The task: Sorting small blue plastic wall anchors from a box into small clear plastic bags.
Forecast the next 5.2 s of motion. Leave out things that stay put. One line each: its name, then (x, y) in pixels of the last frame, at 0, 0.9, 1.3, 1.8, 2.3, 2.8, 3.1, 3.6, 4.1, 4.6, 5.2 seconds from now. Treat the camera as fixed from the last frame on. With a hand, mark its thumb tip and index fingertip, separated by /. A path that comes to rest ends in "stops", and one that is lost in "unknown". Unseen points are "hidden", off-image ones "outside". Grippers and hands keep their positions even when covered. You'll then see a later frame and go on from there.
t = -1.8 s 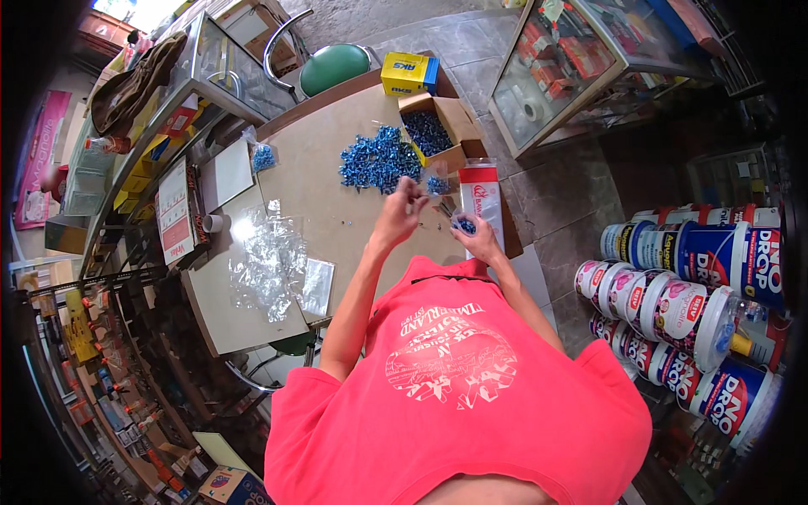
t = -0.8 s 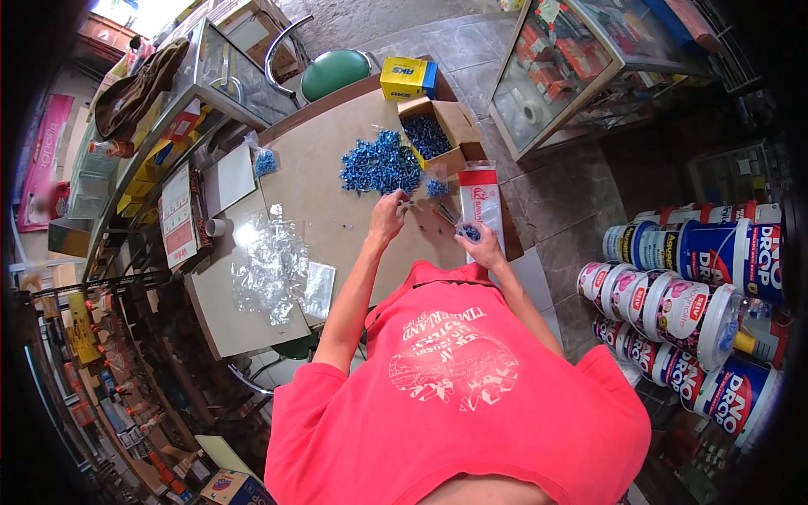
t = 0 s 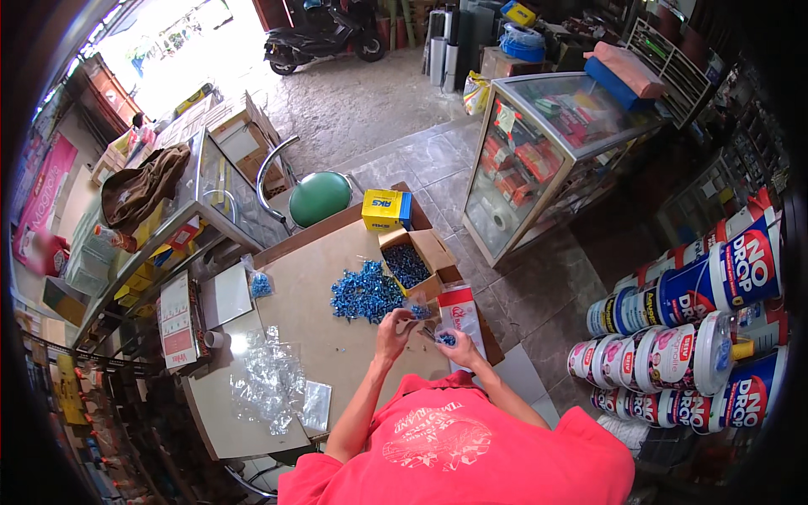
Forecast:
left hand: (417, 324)/(411, 315) (445, 339)/(441, 328) (430, 343)/(420, 330) (399, 331)/(390, 321) (384, 328)/(383, 316) (384, 326)/(382, 319) (386, 330)/(385, 325) (415, 322)/(404, 309) (440, 347)/(437, 329) (384, 328)/(377, 324) (389, 330)/(388, 324)

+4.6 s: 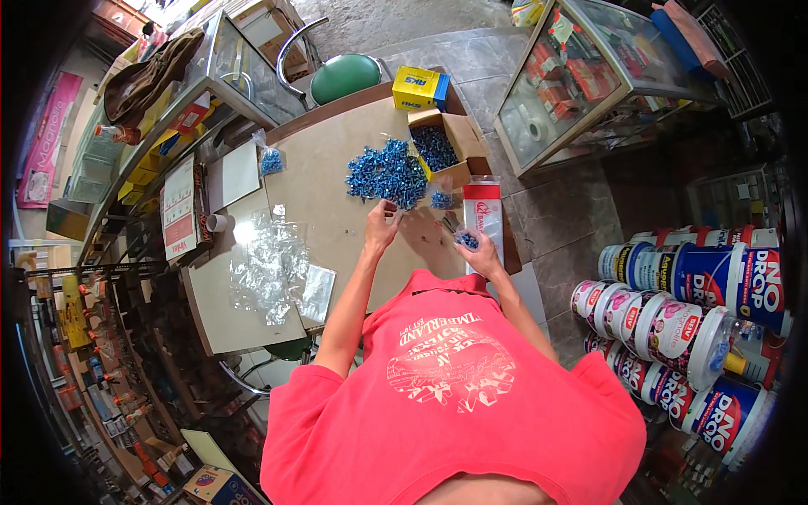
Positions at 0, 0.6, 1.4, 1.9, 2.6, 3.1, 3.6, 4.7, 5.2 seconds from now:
small clear plastic bag of blue anchors: (467, 240) (470, 238) (465, 237) (456, 248) (411, 272) (453, 246) (469, 195) stops
left hand: (401, 213)/(394, 207) (407, 216)/(406, 209) (470, 243)/(468, 226) (453, 253)/(452, 235) (401, 266)/(404, 262) (403, 266)/(393, 241) (379, 273)/(361, 245) (386, 287)/(358, 235) (393, 283)/(364, 234)
right hand: (455, 246)/(459, 234) (460, 242)/(464, 233) (456, 244)/(457, 230) (444, 253)/(446, 242) (409, 274)/(410, 266) (463, 234)/(466, 227) (472, 183)/(474, 183) (407, 285)/(410, 234) (416, 285)/(418, 232)

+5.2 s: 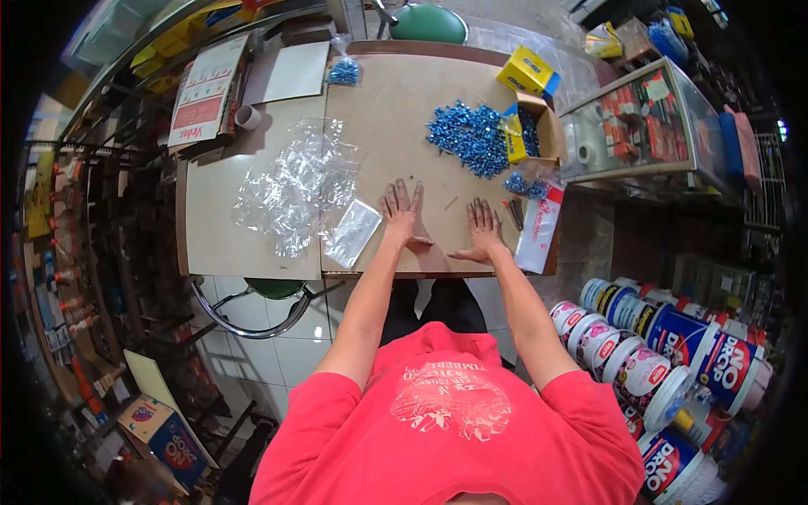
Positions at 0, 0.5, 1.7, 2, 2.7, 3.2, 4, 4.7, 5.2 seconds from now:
empty clear plastic bag: hidden (312, 194) (396, 173) (420, 172) (413, 189) (438, 179) (473, 160) (471, 185) (488, 182)
left hand: (428, 246)/(418, 185) (342, 189)/(320, 174) (401, 169)/(385, 153) (418, 168)/(405, 154) (410, 185)/(397, 170) (412, 161)/(397, 151) (468, 168)/(455, 149) (457, 177)/(455, 173) (485, 186)/(485, 180)

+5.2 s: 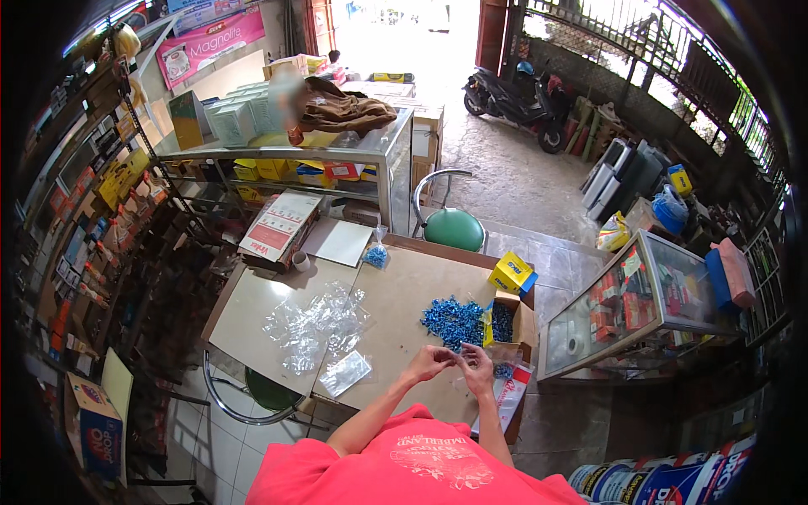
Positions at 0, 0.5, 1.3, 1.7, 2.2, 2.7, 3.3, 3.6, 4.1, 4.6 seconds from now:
left hand: (453, 361)/(455, 357) (448, 349)/(447, 340) (457, 374)/(455, 355) (458, 379)/(454, 363) (459, 382)/(461, 365) (457, 380)/(462, 362) (455, 378)/(461, 361) (450, 376)/(453, 357) (451, 350)/(453, 343) (445, 348)/(449, 348)
right hand: (457, 357)/(463, 347) (453, 363)/(454, 358) (461, 363)/(464, 366) (468, 361)/(467, 360) (464, 368)/(468, 364) (459, 373)/(461, 366) (465, 367)/(459, 370) (480, 359)/(470, 369) (464, 369)/(459, 368) (461, 372)/(455, 370)

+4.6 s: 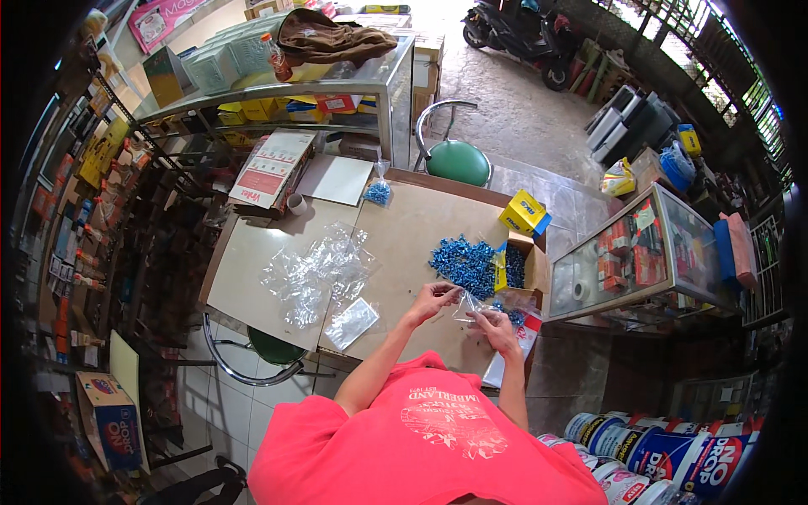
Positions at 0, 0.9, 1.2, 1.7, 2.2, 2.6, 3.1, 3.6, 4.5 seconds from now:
empty clear plastic bag: (467, 308) (471, 298) (472, 298) (472, 295) (476, 293) (475, 292) (474, 291) (491, 290) (514, 298)
left hand: (456, 290)/(460, 289) (450, 277)/(454, 275) (449, 276)/(453, 274) (450, 273)/(454, 271) (453, 271)/(458, 268) (452, 271)/(457, 269) (450, 270)/(455, 267) (469, 269)/(466, 252) (492, 324)/(500, 300)
right hand: (474, 316)/(467, 314) (496, 301)/(484, 302) (483, 308)/(479, 306) (494, 299)/(482, 303) (490, 307)/(485, 302) (489, 313)/(485, 304) (488, 310)/(489, 300) (504, 312)/(503, 302) (513, 326)/(511, 312)

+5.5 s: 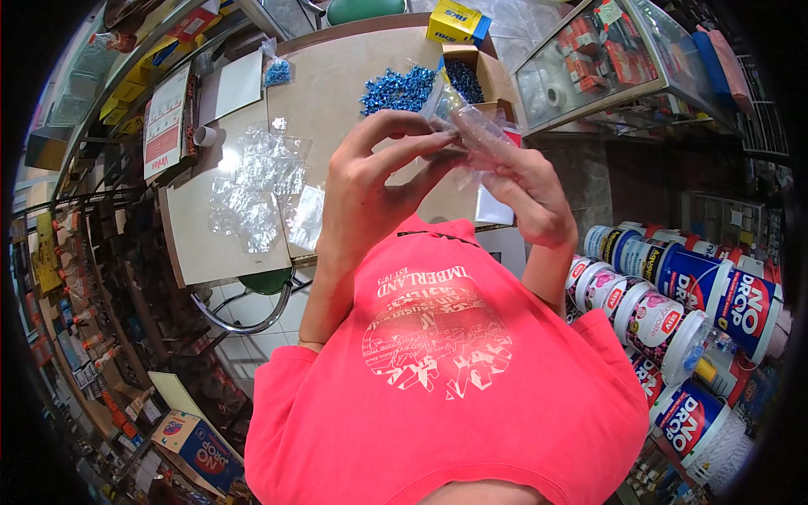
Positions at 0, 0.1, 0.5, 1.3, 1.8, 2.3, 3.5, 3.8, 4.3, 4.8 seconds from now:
empty clear plastic bag: (463, 121) (463, 119) (461, 121) (442, 109) (457, 121) (451, 112) (448, 182) (456, 183) (451, 184) (456, 194)
left hand: (443, 161)/(453, 134) (444, 157)/(452, 132) (433, 152)/(437, 138) (431, 138)/(424, 131) (432, 142)/(426, 138) (436, 143)/(415, 123) (436, 161)/(395, 137) (439, 167)/(395, 134) (439, 173)/(400, 152) (438, 177)/(412, 170)
right hand: (490, 181)/(460, 128) (478, 169)/(457, 129) (469, 163)/(459, 145) (463, 154)/(448, 127) (463, 149)/(460, 137) (468, 144)/(466, 125) (458, 174)/(454, 148) (461, 175)/(463, 157) (466, 178)/(463, 160) (467, 179)/(461, 166)

